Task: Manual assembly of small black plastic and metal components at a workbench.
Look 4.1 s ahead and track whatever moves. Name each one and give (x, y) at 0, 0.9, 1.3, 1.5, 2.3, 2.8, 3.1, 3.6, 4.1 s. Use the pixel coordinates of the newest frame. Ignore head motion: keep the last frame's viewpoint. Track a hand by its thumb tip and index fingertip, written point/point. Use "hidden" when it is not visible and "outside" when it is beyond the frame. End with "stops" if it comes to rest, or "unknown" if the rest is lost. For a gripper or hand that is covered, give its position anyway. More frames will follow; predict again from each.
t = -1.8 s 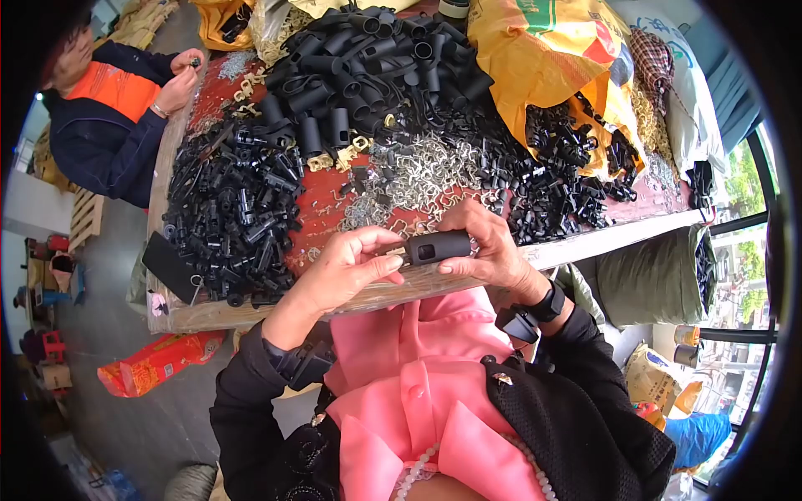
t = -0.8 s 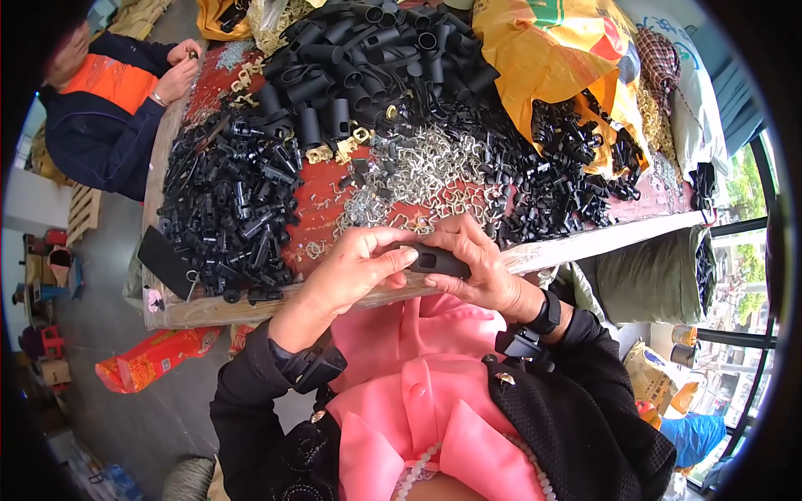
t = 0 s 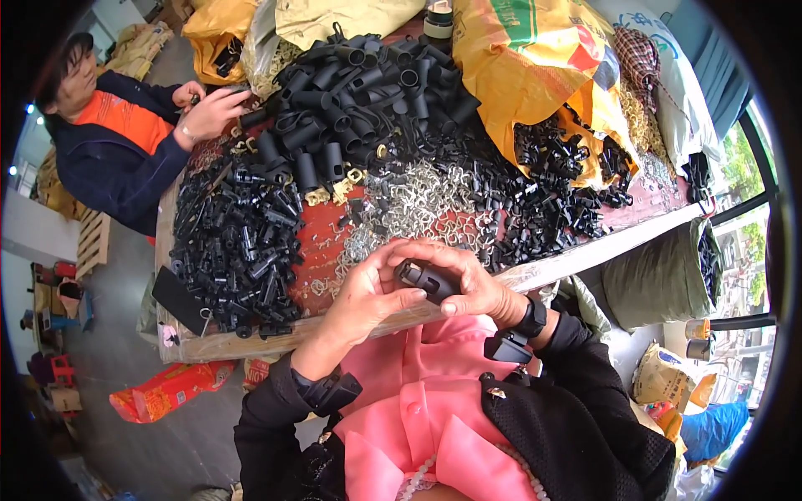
black tube housing with slot: (431, 282) (440, 283) (437, 278) (440, 278) (426, 319) (431, 334) (431, 313) (446, 277) (441, 290)
left hand: (422, 290)/(414, 243) (426, 283)/(418, 248) (422, 278)/(417, 250) (423, 279)/(417, 250) (399, 235)/(421, 226) (402, 253)/(426, 235) (391, 229)/(411, 215) (458, 295)/(449, 268) (454, 307)/(443, 276)
right hand: (447, 326)/(397, 255) (479, 277)/(405, 239) (473, 269)/(407, 238) (468, 267)/(411, 241) (438, 323)/(401, 303) (442, 350)/(405, 315) (447, 322)/(409, 301) (438, 328)/(434, 238) (427, 332)/(423, 238)

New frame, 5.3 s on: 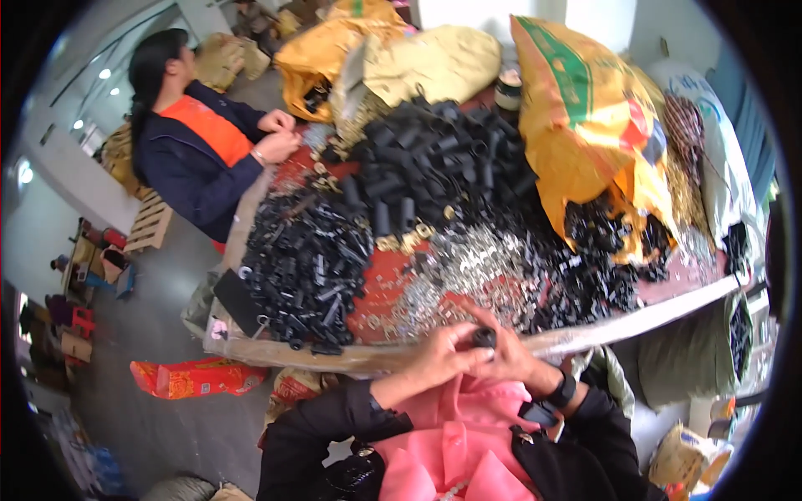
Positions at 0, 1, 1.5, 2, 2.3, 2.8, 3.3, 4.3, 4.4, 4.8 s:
square brass fitting: hidden hidden (394, 297) (409, 274) stops
left hand: (486, 349)/(488, 332) (386, 249)/(383, 249) (394, 292)/(396, 285) (405, 311)/(404, 294) (428, 313)/(431, 306) (438, 301)/(435, 300) (453, 319)/(447, 315) (454, 297)/(452, 299) (453, 295)/(454, 300) (454, 303)/(457, 310)
right hand: (465, 368)/(473, 305) (587, 380)/(588, 368) (475, 326)/(463, 310) (448, 303)/(450, 297) (460, 303)/(462, 299) (459, 305)/(460, 298) (462, 315)/(460, 324) (465, 300)/(462, 309) (462, 304)/(459, 310) (461, 305)/(458, 316)

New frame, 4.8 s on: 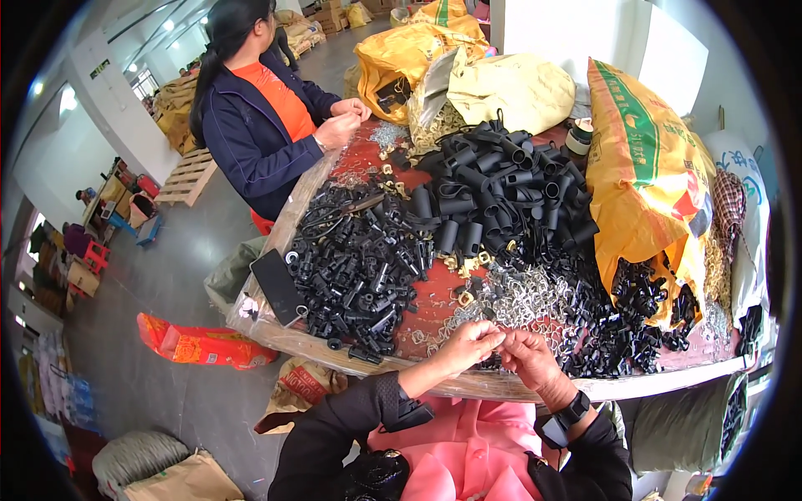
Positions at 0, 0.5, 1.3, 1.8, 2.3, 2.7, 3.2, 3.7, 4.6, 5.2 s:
tiny metal spring: hidden hidden (505, 328) (505, 339) (504, 339) (507, 340) (507, 340) (504, 343) stops
left hand: (503, 334)/(503, 341) (509, 336)/(505, 339) (500, 336)/(501, 327) (502, 341)/(502, 340) (498, 339)/(499, 342) (502, 341)/(503, 340) (502, 340)/(498, 344) (502, 348)/(494, 344) (497, 341)/(500, 346) (501, 354)/(499, 347)
right hand: (509, 337)/(503, 347) (517, 334)/(511, 340) (511, 330)/(507, 339) (510, 344)/(506, 349) (503, 348)/(506, 349) (505, 349)/(503, 349) (510, 343)/(507, 344) (505, 348)/(500, 354) (504, 357)/(506, 349) (515, 356)/(517, 356)

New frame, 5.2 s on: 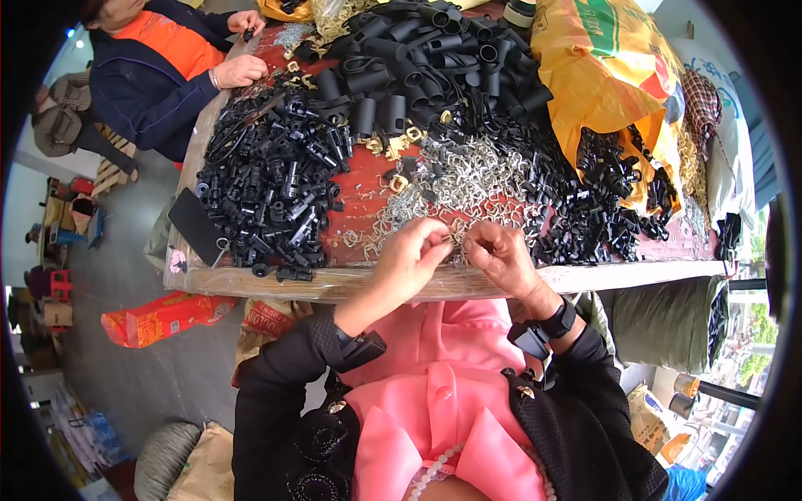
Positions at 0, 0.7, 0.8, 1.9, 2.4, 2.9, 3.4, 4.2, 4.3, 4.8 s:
glossy black plastic core: hidden (452, 233) (452, 233) (463, 258) (447, 228) (441, 229) (455, 221) (458, 220) (461, 221) (440, 200)
small silver metal clip: hidden (488, 251) (488, 251) (480, 268) (488, 227) hidden hidden hidden hidden hidden
left hand: (451, 245)/(447, 237) (433, 228)/(448, 218) (435, 229)/(450, 220) (454, 260)/(467, 252) (433, 234)/(444, 234) (427, 235)/(437, 232) (438, 230)/(447, 223) (443, 227)/(455, 218) (449, 228)/(459, 219) (423, 217)/(433, 203)
right hand: (469, 246)/(472, 246) (472, 249)/(473, 243) (471, 250)/(472, 244) (470, 269)/(468, 263) (462, 230)/(464, 222) (494, 195)/(498, 196) (471, 225)/(467, 230) (466, 219)/(463, 212) (469, 216)/(462, 211) (479, 214)/(473, 201)

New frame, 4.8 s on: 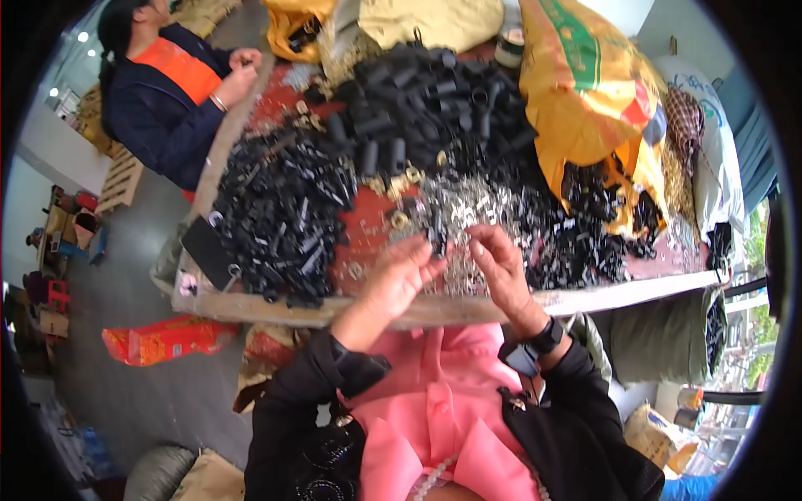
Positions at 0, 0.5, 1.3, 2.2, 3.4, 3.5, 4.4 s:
glossy black plastic core: (437, 235) (446, 245) (443, 251) (448, 259) (444, 258) (444, 259) (442, 264)
left hand: (423, 251)/(432, 238) (428, 258)/(442, 246) (431, 264)/(441, 253) (433, 268)/(442, 257) (430, 266)/(439, 261) (429, 268)/(439, 262) (424, 270)/(442, 266)
right hand: (472, 247)/(467, 237) (450, 288)/(451, 264) (447, 294)/(451, 258) (466, 263)/(464, 270) (466, 252)/(464, 259) (462, 257)/(463, 260) (463, 269)/(460, 273)

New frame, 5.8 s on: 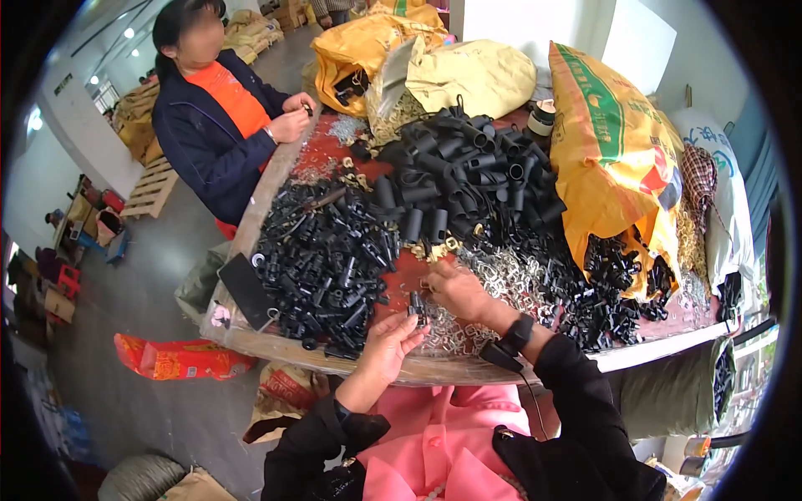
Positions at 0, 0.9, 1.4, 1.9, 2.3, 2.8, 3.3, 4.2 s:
glossy black plastic core: (417, 311) (475, 313) (464, 342) (471, 366) (484, 369) (489, 363) (475, 347) (435, 305)
square brass fitting: hidden (497, 328) (486, 341) (485, 369) (491, 370) (493, 365) (476, 351) (439, 315)
left hand: (411, 320)/(416, 315) (466, 319)/(470, 316) (456, 342)/(464, 334) (459, 355)/(471, 358) (466, 357)/(478, 364) (469, 353)/(481, 362) (461, 345)/(472, 349) (431, 318)/(437, 310)
right hand: (435, 292)/(434, 283) (487, 339)/(486, 323) (481, 352)/(478, 328) (482, 381)/(475, 355) (492, 386)/(479, 357) (490, 384)/(483, 354) (484, 358)/(479, 332) (465, 300)/(463, 308)

